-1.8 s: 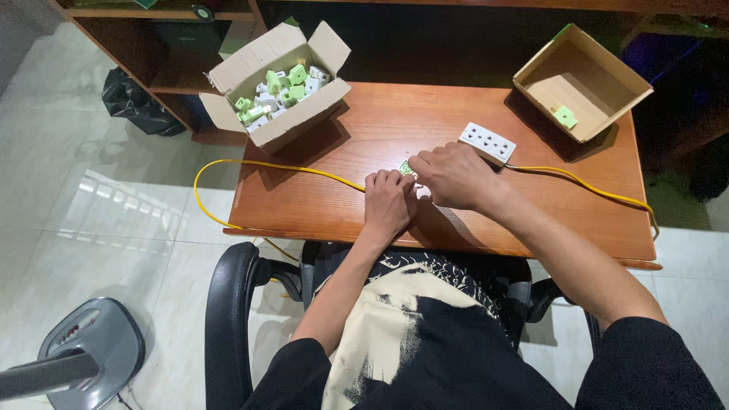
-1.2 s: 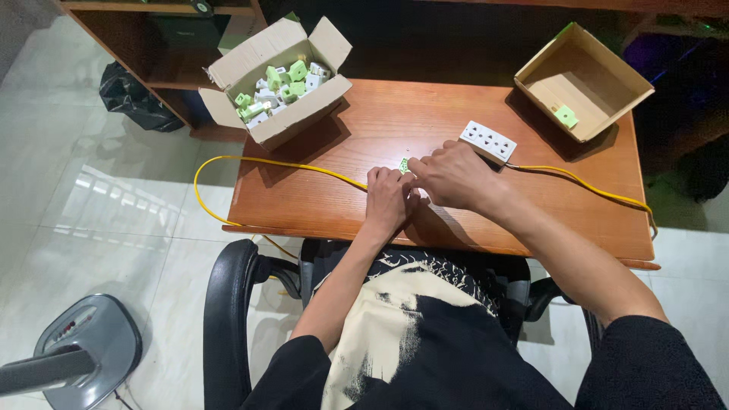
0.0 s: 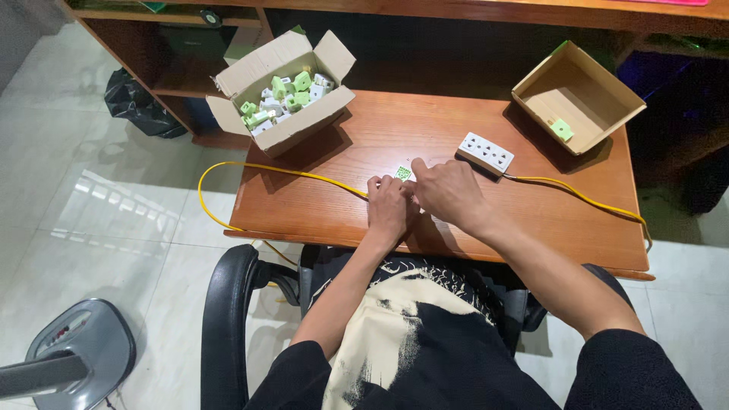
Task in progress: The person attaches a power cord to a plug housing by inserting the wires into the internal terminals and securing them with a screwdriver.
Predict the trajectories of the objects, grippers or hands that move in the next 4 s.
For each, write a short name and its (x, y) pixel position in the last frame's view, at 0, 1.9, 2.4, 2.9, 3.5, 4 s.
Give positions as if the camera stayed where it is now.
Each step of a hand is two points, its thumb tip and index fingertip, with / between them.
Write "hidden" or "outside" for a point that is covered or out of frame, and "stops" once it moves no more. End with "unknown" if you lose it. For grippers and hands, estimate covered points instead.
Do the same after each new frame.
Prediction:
left hand: (415, 199)/(409, 193) (412, 199)/(415, 192) (412, 196)/(415, 192) (404, 189)/(411, 186) (393, 182)/(386, 174) (397, 196)/(393, 183)
right hand: (411, 187)/(425, 178) (450, 210)/(445, 208) outside/(643, 402) (473, 268)/(471, 271) (405, 187)/(400, 150) (411, 187)/(406, 179)

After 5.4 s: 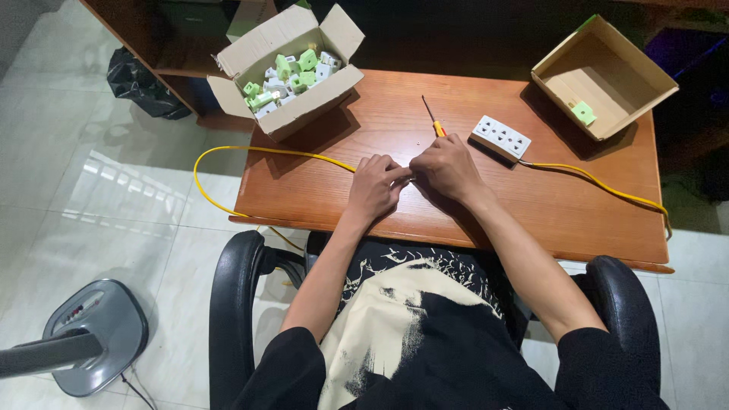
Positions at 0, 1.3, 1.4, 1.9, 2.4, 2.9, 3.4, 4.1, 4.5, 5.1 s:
right hand: (417, 160)/(413, 166) (411, 175)/(413, 176) (412, 174)/(413, 177) (416, 175)/(414, 181) (416, 175)/(414, 180) (415, 175)/(415, 178) (417, 175)/(415, 179) (415, 175)/(413, 170) (448, 171)/(436, 160) (456, 175)/(440, 165)

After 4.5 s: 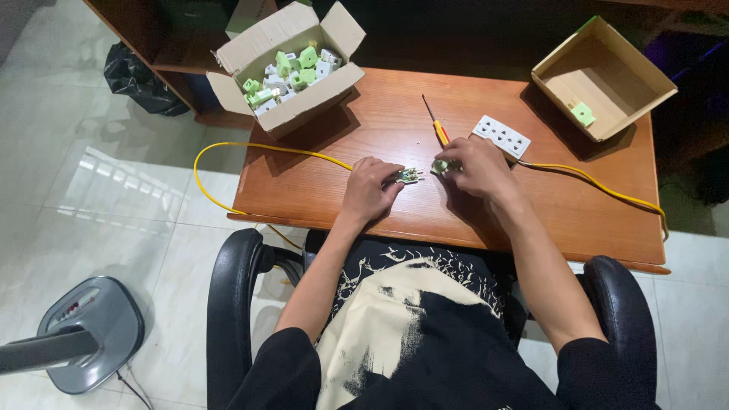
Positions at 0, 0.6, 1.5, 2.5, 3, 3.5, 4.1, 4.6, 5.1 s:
green plug housing base: (408, 175) (407, 176) (403, 176) (409, 173) (413, 157) (410, 146) (421, 141) stops
green plug housing cover: (441, 167) (441, 173) (404, 173) (411, 171) (413, 156) (410, 145) (421, 141) stops
yellow power cord: (300, 150) (300, 152) (302, 151) (304, 154) (307, 153) (312, 161) (314, 164) stops
left hand: (400, 187)/(402, 170) (397, 188)/(400, 166) (397, 188)/(401, 166) (410, 182)/(407, 169) (415, 166)/(413, 160) (416, 150)/(410, 146) (423, 149)/(422, 137) stops
right hand: (447, 172)/(436, 160) (456, 176)/(439, 166) (417, 183)/(414, 173) (413, 181)/(411, 158) (423, 149)/(434, 133) (418, 147)/(414, 146) (432, 131)/(428, 134) (430, 137)/(427, 136) (423, 143)/(420, 137)

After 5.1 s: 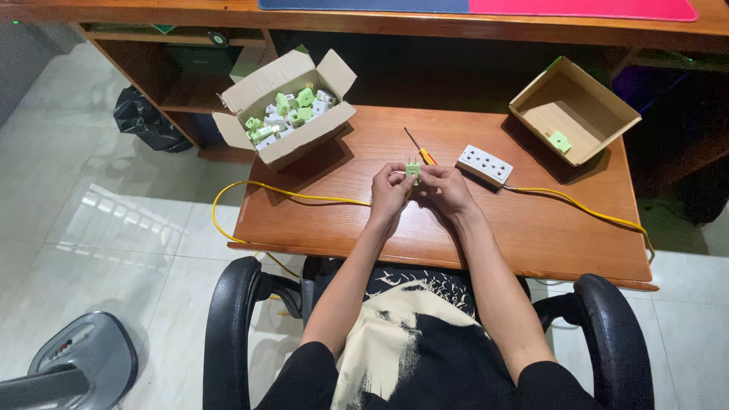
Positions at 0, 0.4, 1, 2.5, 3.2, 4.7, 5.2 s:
yellow-handled screwdriver: (423, 151) (423, 151) (424, 156) (428, 185) (430, 182) (436, 184) (436, 185)
green plug housing base: (412, 171) (411, 171) (404, 171) (392, 167) (394, 168) stops
green plug housing cover: (412, 170) (412, 170) (405, 171) (394, 167) stops
left hand: (419, 178)/(413, 167) (418, 177)/(415, 168) (411, 182)/(403, 172) (396, 175)/(388, 167) (397, 175)/(389, 168) stops
right hand: (413, 172)/(410, 167) (413, 174)/(414, 167) (421, 177)/(422, 171) (437, 187)/(432, 182) (434, 184)/(440, 180) stops

